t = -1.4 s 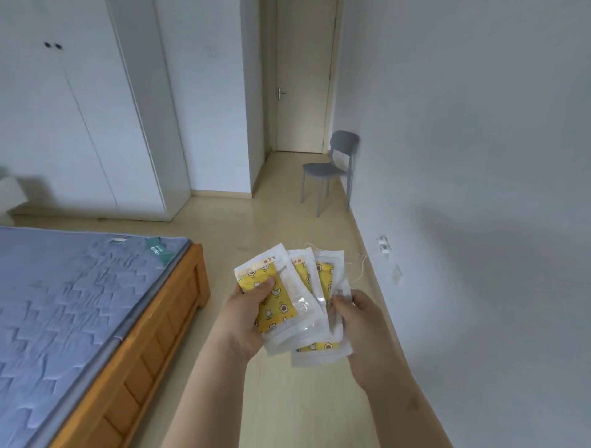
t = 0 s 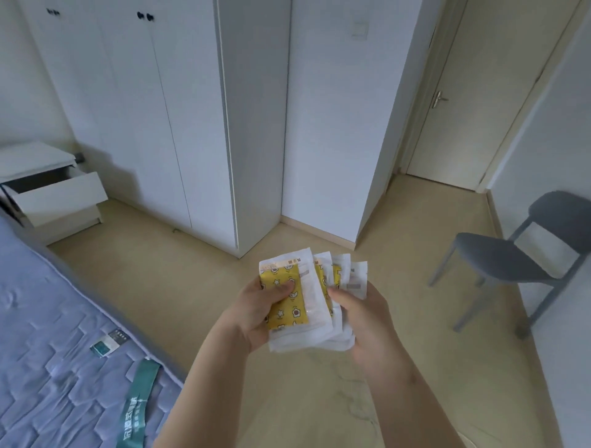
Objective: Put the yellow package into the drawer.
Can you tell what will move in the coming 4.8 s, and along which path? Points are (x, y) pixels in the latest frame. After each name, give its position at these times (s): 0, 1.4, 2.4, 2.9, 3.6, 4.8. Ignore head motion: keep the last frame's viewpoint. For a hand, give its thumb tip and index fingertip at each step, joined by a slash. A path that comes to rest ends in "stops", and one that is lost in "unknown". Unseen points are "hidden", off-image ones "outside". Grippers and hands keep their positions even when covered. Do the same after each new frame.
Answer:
bunch of yellow and white packages: (309, 301) (150, 139) (61, 134) (44, 156) (61, 186) (64, 188)
left hand: (295, 287)/(299, 278) (146, 138)/(144, 140) (51, 136)/(47, 137) (36, 155)/(30, 160) (44, 192)/(36, 196) (60, 194)/(57, 194)
right hand: (326, 290)/(325, 275) (153, 135)/(153, 133) (64, 131)/(63, 130) (43, 151)/(45, 152) (65, 179)/(67, 178) (62, 182)/(63, 181)

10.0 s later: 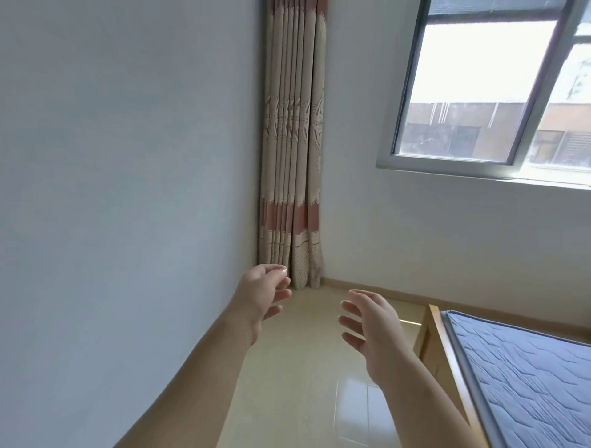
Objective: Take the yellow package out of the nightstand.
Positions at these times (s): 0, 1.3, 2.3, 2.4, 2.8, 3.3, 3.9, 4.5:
left hand: (283, 269)/(290, 269) (384, 189)/(386, 188) (540, 195)/(543, 195) (554, 196)/(557, 196) outside outside outside outside
right hand: (350, 296)/(345, 294) (411, 200)/(410, 199) (557, 203)/(555, 201) (570, 206)/(568, 204) outside outside outside outside

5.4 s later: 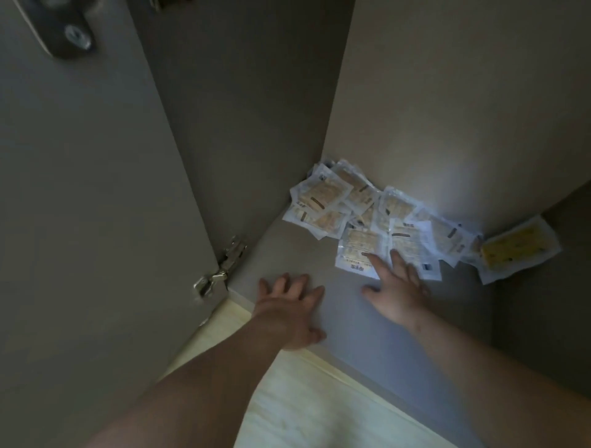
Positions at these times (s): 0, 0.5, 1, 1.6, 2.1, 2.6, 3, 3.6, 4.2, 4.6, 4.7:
bunch of yellow and white packages: (386, 252) (371, 273) (365, 287) (363, 287) (365, 289) (367, 304) (363, 301) (363, 305) (367, 305) (359, 306) (360, 308)
left hand: (326, 328)/(322, 280) (320, 314)/(315, 277) (353, 341)/(352, 293) (346, 338)/(351, 293) (349, 337)/(348, 296) (356, 335)/(358, 292) (352, 331)/(348, 295) (357, 320)/(329, 282) (356, 315)/(365, 299) (348, 318)/(349, 288) (349, 318)/(351, 291)
right hand: (363, 284)/(369, 250) (335, 316)/(346, 278) (470, 272)/(474, 250) (491, 277)/(488, 254) (459, 238)/(463, 225) (417, 261)/(425, 233) (415, 273)/(428, 253) (384, 311)/(433, 285) (367, 312)/(393, 296) (348, 316)/(367, 310) (351, 316)/(362, 310)

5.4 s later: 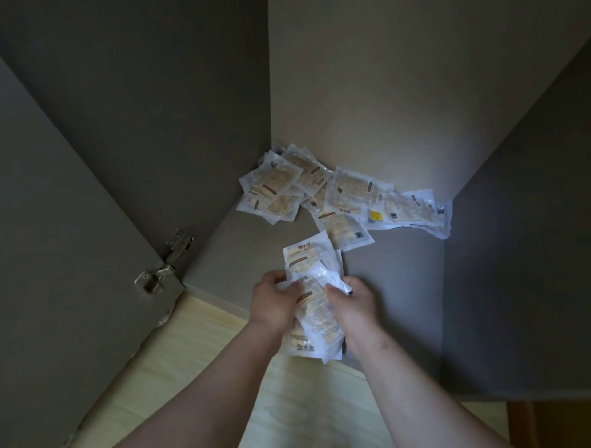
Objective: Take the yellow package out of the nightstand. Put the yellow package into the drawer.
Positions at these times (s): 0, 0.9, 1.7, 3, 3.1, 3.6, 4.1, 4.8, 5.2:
bunch of yellow and white packages: (314, 297) (249, 319) hidden hidden hidden hidden hidden hidden hidden
left hand: (299, 278)/(292, 271) (243, 284)/(242, 286) unknown
right hand: (322, 285)/(323, 282) (265, 283)/(267, 297) unknown

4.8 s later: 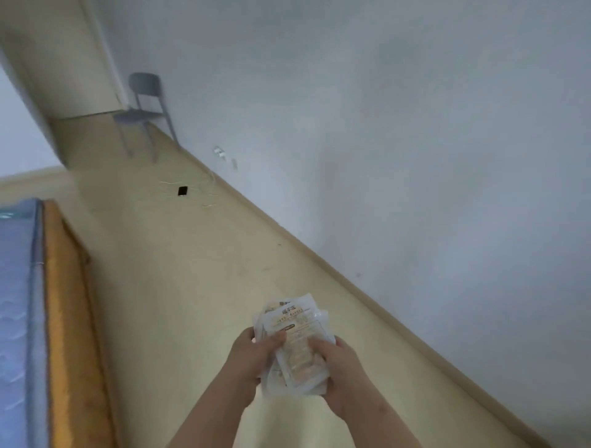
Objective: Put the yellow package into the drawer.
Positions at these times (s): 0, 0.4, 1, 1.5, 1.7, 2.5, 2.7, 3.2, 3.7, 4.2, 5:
bunch of yellow and white packages: (294, 345) (216, 222) (132, 127) (69, 91) (53, 81) outside outside outside outside outside outside
left hand: (282, 333)/(276, 330) (207, 213)/(189, 212) (129, 110)/(128, 124) (66, 82)/(76, 83) (46, 71)/(60, 75) outside outside outside outside outside outside
right hand: (305, 346)/(297, 337) (224, 220)/(221, 217) (125, 119)/(125, 119) (73, 91)/(69, 78) (55, 81)/(64, 83) outside outside outside outside outside outside

